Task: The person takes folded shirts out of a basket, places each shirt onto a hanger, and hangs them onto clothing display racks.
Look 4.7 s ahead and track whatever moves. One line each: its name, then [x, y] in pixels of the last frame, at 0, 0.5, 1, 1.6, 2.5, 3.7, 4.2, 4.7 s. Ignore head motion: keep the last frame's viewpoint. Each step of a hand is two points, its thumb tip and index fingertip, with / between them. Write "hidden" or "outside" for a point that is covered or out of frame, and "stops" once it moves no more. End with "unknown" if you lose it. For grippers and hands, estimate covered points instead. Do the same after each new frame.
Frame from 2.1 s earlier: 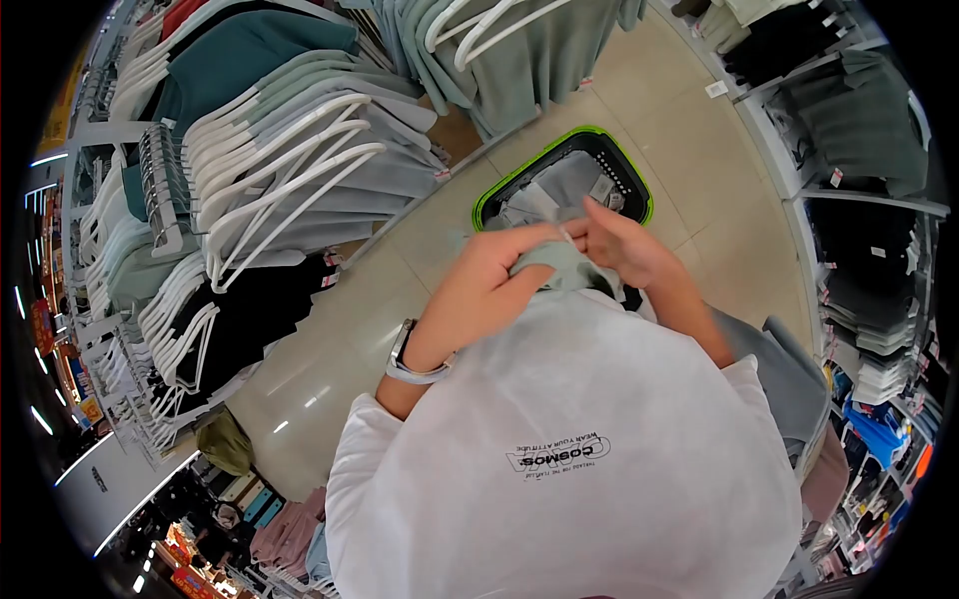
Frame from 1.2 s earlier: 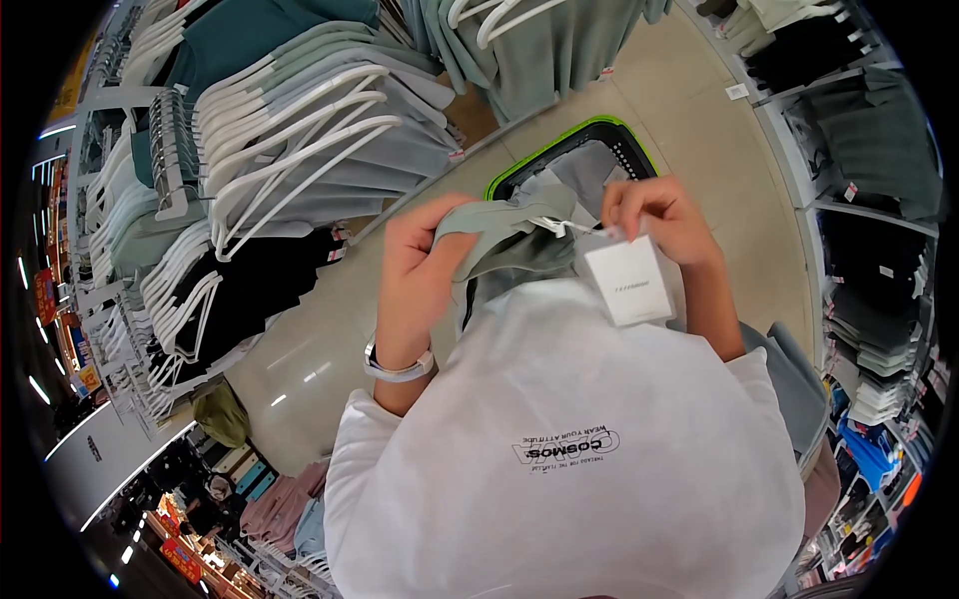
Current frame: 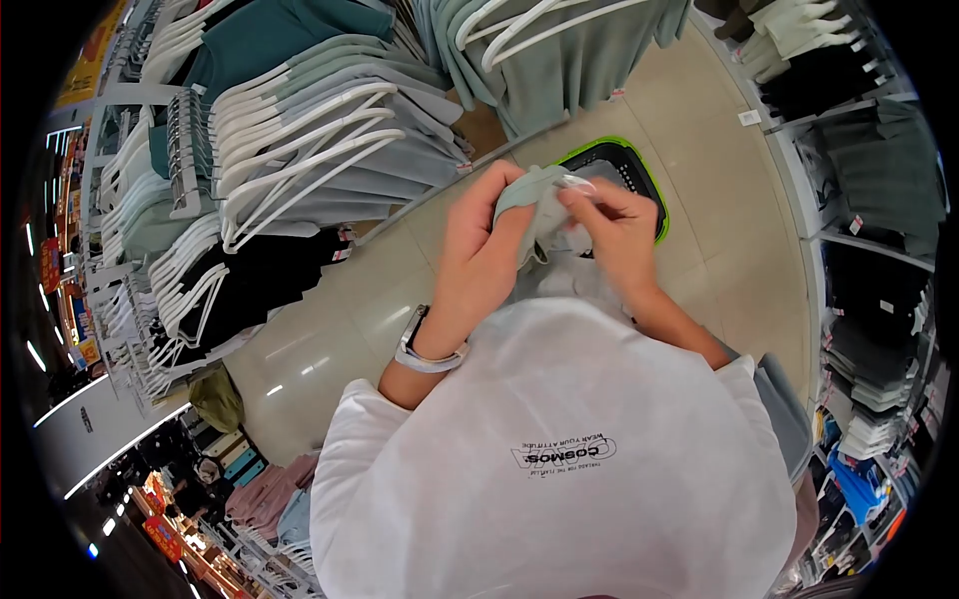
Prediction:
sage green T-shirt: [533, 207] [620, 191] [608, 235] [648, 256] [663, 224] [643, 200] [707, 230] [701, 249]
white plastic hanger: [554, 21] [554, 21] [554, 21] [554, 21] outside [727, 116] [702, 114] [634, 134]
left hand: [533, 195]/[540, 203] [600, 191]/[605, 190] [503, 267]/[512, 246] [584, 276]/[575, 286] [645, 248]/[636, 283] [628, 209]/[621, 224] [695, 210]/[673, 220] [694, 200]/[670, 201]
right hand: [564, 203]/[561, 193] [660, 202]/[659, 179] [728, 200]/[716, 200] [733, 218]/[726, 222] outside [818, 110]/[822, 93] [787, 128]/[786, 109] [740, 213]/[746, 181]

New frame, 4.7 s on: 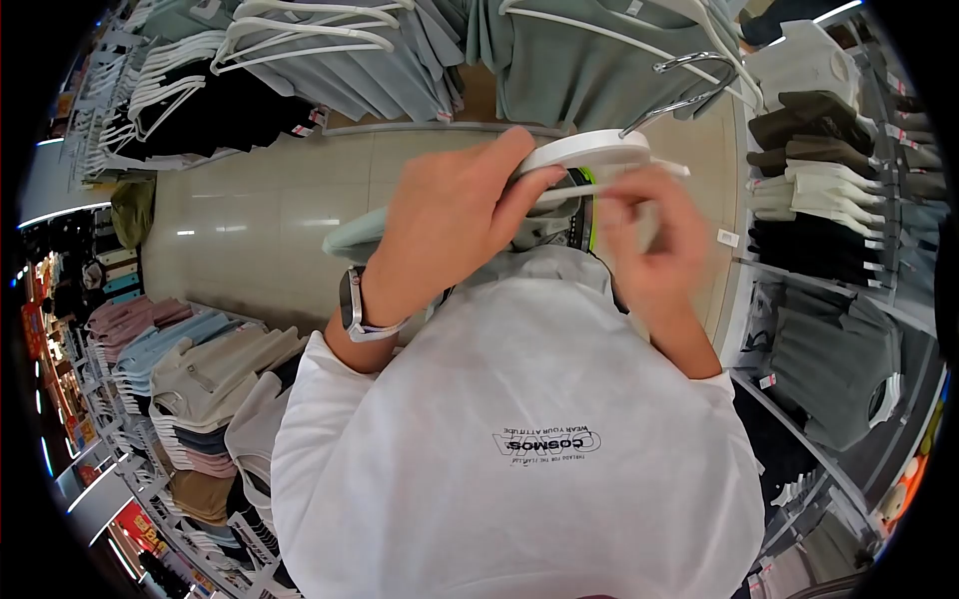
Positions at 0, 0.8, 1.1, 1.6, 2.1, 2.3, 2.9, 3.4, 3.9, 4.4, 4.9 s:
sage green T-shirt: [532, 225] [508, 220] [514, 232] [506, 239] [506, 239] [523, 237] [529, 196] [534, 167] [566, 180] [701, 210] [781, 219]
white plastic hanger: [584, 153] [467, 161] [476, 175] [452, 207] [451, 197] [434, 205] [578, 109] [598, 63] [627, 139] [795, 184] [827, 174]
left hand: [547, 175]/[524, 166] [383, 198]/[377, 199] [392, 218]/[389, 215] [364, 205]/[366, 208] [422, 190]/[409, 195] [396, 192]/[388, 191] [395, 160]/[379, 149] [392, 128]/[390, 120] [424, 147]/[426, 142] [576, 57]/[576, 48] [642, 12]/[616, 9]
right hand: [594, 216]/[614, 186] [687, 164]/[614, 182] [688, 162]/[633, 170] [709, 185]/[688, 168] [643, 291]/[626, 269] [665, 250]/[644, 202] [699, 209]/[706, 196] [693, 153]/[714, 150] [713, 210]/[732, 216] [814, 262]/[820, 266] [844, 245]/[848, 256]

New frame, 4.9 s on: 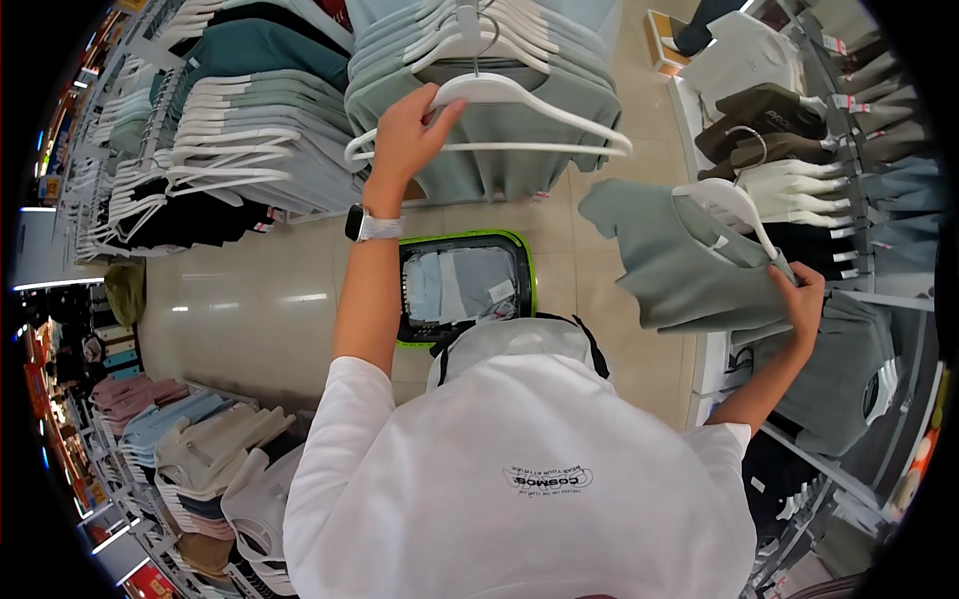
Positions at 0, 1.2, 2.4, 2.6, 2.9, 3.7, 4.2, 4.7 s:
sage green T-shirt: [689, 262] [522, 166] [509, 150] stops
white plastic hanger: [725, 202] [494, 53] hidden hidden hidden [492, 53] stops
light blue-gray T-shirt: [484, 282] [484, 282] [474, 278] [481, 277] [486, 273] [462, 332] [406, 319] [404, 325]
left hand: [461, 102]/[441, 106] [379, 137]/[379, 142] [459, 319]/[458, 317] [472, 311]/[461, 305] [487, 301]/[482, 306] [412, 318]/[436, 308] [332, 300]/[343, 286] [311, 316]/[310, 299]
right hand: [774, 270]/[783, 280] [599, 104]/[599, 112] [474, 312]/[477, 307] [476, 293]/[479, 278] [464, 289]/[482, 267] [459, 332]/[444, 334] [439, 339]/[444, 320] [452, 340]/[444, 304]

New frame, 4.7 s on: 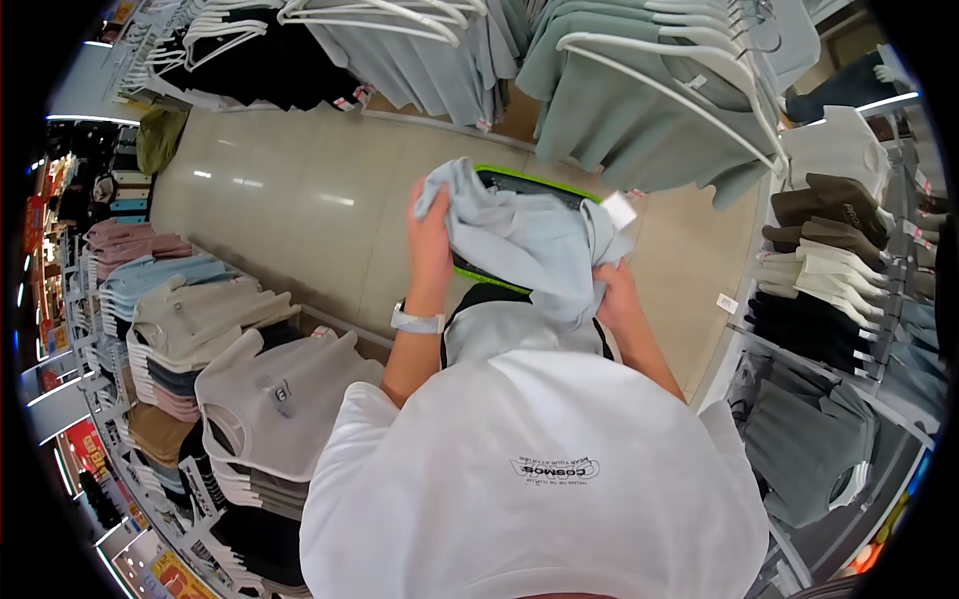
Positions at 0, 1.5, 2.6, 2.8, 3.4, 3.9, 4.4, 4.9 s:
light blue-gray T-shirt: [524, 243] [198, 134] [353, 198] [388, 168] [364, 187] [390, 201] [425, 226] [395, 150]
left hand: [447, 189]/[446, 172] [206, 109]/[224, 95] [274, 266]/[298, 241] [311, 238]/[317, 227] [358, 205]/[365, 198] [378, 218]/[387, 200] [386, 212]/[390, 208] [371, 154]/[368, 154]
right hand: [591, 274]/[587, 236] [553, 151]/[554, 113] [449, 155]/[433, 152] [455, 124]/[435, 118] [399, 202]/[384, 181] [485, 188]/[448, 167] [516, 219]/[478, 190] [399, 181]/[407, 161]

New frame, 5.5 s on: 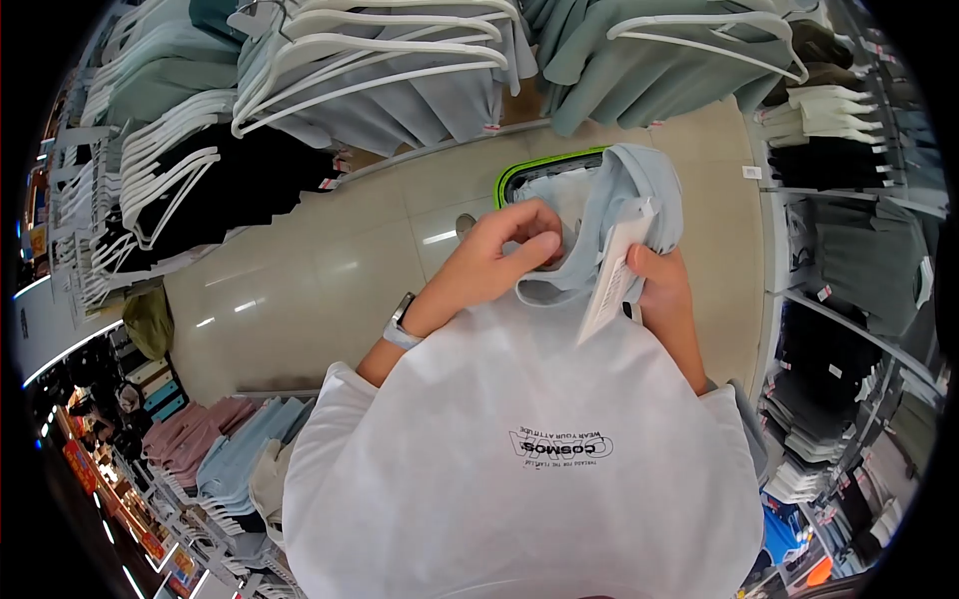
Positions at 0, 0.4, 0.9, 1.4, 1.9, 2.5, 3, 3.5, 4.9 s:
light blue-gray T-shirt: [614, 217] [602, 220] [579, 211] [558, 203] [516, 202] [512, 213] [503, 190] [500, 135] [322, 199]
left hand: [560, 261]/[568, 242] [539, 216]/[554, 217] [517, 181]/[523, 163] [554, 210]/[568, 185] [521, 178]/[522, 173] [522, 186]/[526, 178] [426, 155]/[429, 141] [335, 93]/[344, 91] [344, 224]/[347, 227]
right hand: [637, 252]/[607, 215] [637, 198]/[626, 175] [630, 212]/[637, 184] [593, 222]/[624, 133] [615, 209]/[606, 192] [561, 183]/[569, 151] [645, 147]/[629, 129] [661, 60]/[653, 66] [422, 16]/[426, 2]

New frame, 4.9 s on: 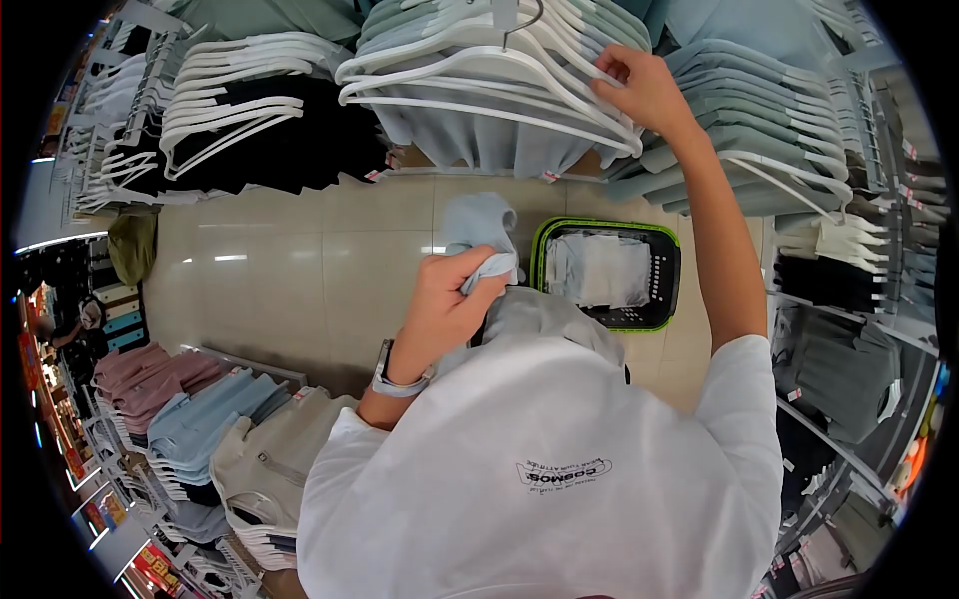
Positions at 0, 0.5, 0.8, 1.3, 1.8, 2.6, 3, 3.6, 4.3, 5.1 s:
light blue-gray T-shirt: [482, 237] [486, 244] [515, 250] [551, 263] [618, 292] [657, 343] [643, 323] [595, 297] [619, 317] [613, 287]
white plastic hanger: [547, 52] [573, 39] [628, 22] [751, 225] [721, 311] [708, 311] [716, 275] [664, 226] [616, 282] [601, 241]
left hand: [505, 274]/[501, 276] [501, 261]/[504, 258] [507, 258]/[510, 254] [530, 238]/[524, 236] [599, 266]/[610, 248] [662, 319]/[652, 302] [666, 283]/[649, 276] [584, 239]/[581, 223] [586, 251]/[565, 248] [604, 260]/[592, 233]
right hand: [603, 84]/[608, 69] [622, 55]/[660, 66] [668, 40]/[689, 63] [815, 293]/[782, 283] [764, 349]/[757, 322] [716, 322]/[710, 312] [682, 336]/[705, 313] [675, 302]/[662, 292] [773, 307]/[761, 292] [682, 287]/[694, 274]

